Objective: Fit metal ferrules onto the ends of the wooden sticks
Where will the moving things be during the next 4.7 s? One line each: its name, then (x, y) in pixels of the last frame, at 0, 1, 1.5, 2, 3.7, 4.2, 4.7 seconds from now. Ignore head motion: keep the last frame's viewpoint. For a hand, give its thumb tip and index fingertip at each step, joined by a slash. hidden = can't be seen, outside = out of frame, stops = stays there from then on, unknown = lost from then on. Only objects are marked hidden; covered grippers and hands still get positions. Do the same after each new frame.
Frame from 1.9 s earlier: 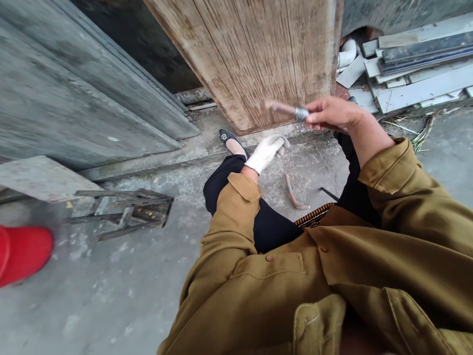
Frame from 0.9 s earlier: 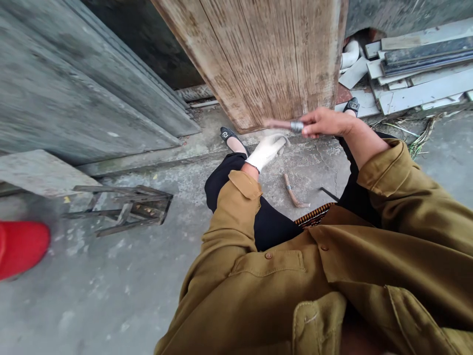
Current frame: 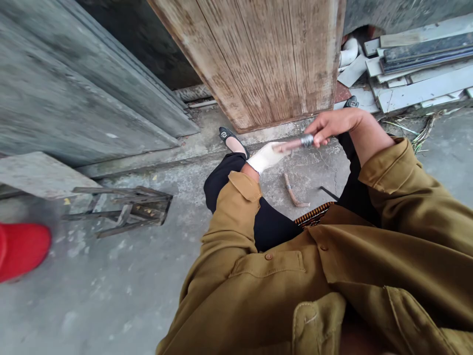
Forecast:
straight wooden stick with wire coil: (312, 139) (306, 118) (312, 142) (304, 141) (305, 135) (308, 173) (316, 142)
left hand: (291, 151)/(291, 154) (288, 153)/(291, 155) (285, 169)/(286, 168) (288, 168)/(291, 168) (297, 169)/(302, 170) (291, 165)/(294, 166) (296, 173)/(298, 173)
right hand: (309, 150)/(314, 148) (298, 126)/(306, 128) (303, 149)/(304, 148) (301, 148)/(302, 152) (301, 142)/(303, 144) (310, 178)/(313, 177) (305, 149)/(307, 144)

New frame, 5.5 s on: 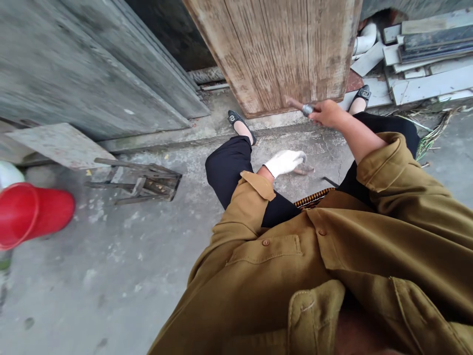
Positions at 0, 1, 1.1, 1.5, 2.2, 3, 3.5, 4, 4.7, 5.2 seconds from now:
straight wooden stick with wire coil: (314, 113) (305, 125) (306, 128) (317, 159) (322, 128) (313, 116) (315, 159) (315, 117) (311, 138) (321, 134)
curved wooden stick: (302, 172) (300, 170) (301, 170) (299, 170) (301, 167) hidden hidden (290, 175) (294, 169) (294, 179)
right hand: (308, 116)/(311, 120) (294, 128)/(300, 132) (297, 132)/(299, 134) (316, 165)/(318, 165) (310, 134)/(312, 129) (308, 120)/(310, 124) (317, 166)/(318, 168) (307, 122)/(308, 123) (308, 146)/(309, 148) (308, 143)/(310, 138)

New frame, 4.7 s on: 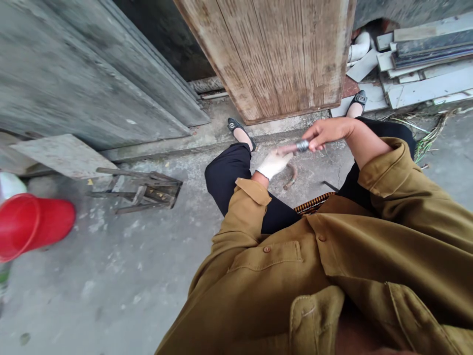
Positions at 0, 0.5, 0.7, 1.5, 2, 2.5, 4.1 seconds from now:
straight wooden stick with wire coil: (309, 144) (320, 139) (318, 167) (325, 137) (315, 124) (327, 134) (315, 124)
curved wooden stick: (293, 175) (294, 184) (292, 184) (297, 177) (293, 168) (296, 173) (298, 176)
left hand: (291, 155)/(295, 156) (303, 166)/(305, 171) (299, 166)/(302, 168) (303, 163)/(303, 167) (301, 150)/(303, 158) (302, 160)/(303, 165) (302, 162)/(302, 169)
right hand: (306, 152)/(308, 153) (307, 148)/(309, 143) (317, 177)/(323, 173) (311, 145)/(313, 139) (310, 131)/(312, 133) (313, 142)/(315, 139) (308, 130)/(312, 127)

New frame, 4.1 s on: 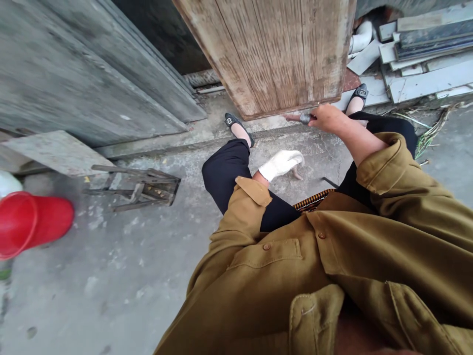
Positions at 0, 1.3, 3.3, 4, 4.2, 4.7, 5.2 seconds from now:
straight wooden stick with wire coil: (314, 119) (325, 137) hidden (314, 161) (309, 159) (317, 126) (313, 153)
curved wooden stick: (296, 173) (294, 174) (290, 179) (285, 181) (282, 184) (285, 183) (287, 183)
left hand: (301, 158)/(301, 165) (299, 160)/(296, 163) (293, 156)/(294, 160) (290, 155)/(291, 158) (289, 152)/(290, 157) (299, 164)/(298, 169) (285, 148)/(285, 155)
right hand: (307, 125)/(311, 122) (311, 151)/(312, 150) unknown

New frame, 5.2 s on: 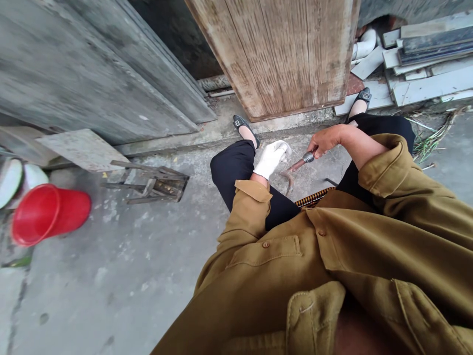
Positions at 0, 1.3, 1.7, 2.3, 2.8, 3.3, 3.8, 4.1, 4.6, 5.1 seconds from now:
straight wooden stick with wire coil: (316, 152) (310, 116) (328, 137) (312, 116) (308, 146) (323, 135) (311, 117) (320, 135) (315, 141) (324, 142)
curved wooden stick: (290, 180) (297, 176) (294, 177) (288, 179) (288, 170) (290, 177) (290, 174) (287, 179) (287, 179) (290, 176)
left hand: (288, 146)/(288, 153) (296, 152)/(298, 158) unknown
right hand: (318, 158)/(312, 161) (301, 125)/(301, 125) (317, 146)/(317, 144) (306, 121)/(305, 122) (309, 153)/(307, 155) (313, 142)/(313, 142) (307, 124)/(306, 128) (310, 140)/(310, 138) (313, 151)/(312, 150) (316, 152)/(314, 152)

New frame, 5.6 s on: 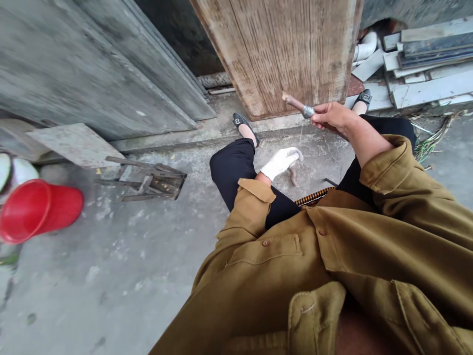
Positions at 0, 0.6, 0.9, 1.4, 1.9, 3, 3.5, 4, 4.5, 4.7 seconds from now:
straight wooden stick with wire coil: (314, 116) (312, 146) (326, 135) (315, 119) (320, 162) (314, 120) (318, 160) (318, 120) (315, 151) (316, 112)
left hand: (302, 156)/(300, 160) (293, 151)/(294, 155) (301, 163)/(302, 166) (297, 152)/(297, 157) (303, 156)/(299, 159) (296, 150)/(297, 154) (294, 151)/(295, 154) (300, 161)/(301, 164) (293, 151)/(294, 154) (297, 155)/(298, 158)
right hand: (305, 124)/(307, 123) (311, 152)/(309, 153) (316, 143)/(316, 143) (306, 123)/(307, 126) (324, 167)/(322, 168) (307, 130)/(312, 130) (321, 165)/(319, 166) (313, 126)/(314, 126) (312, 159)/(311, 157) (307, 116)/(309, 119)

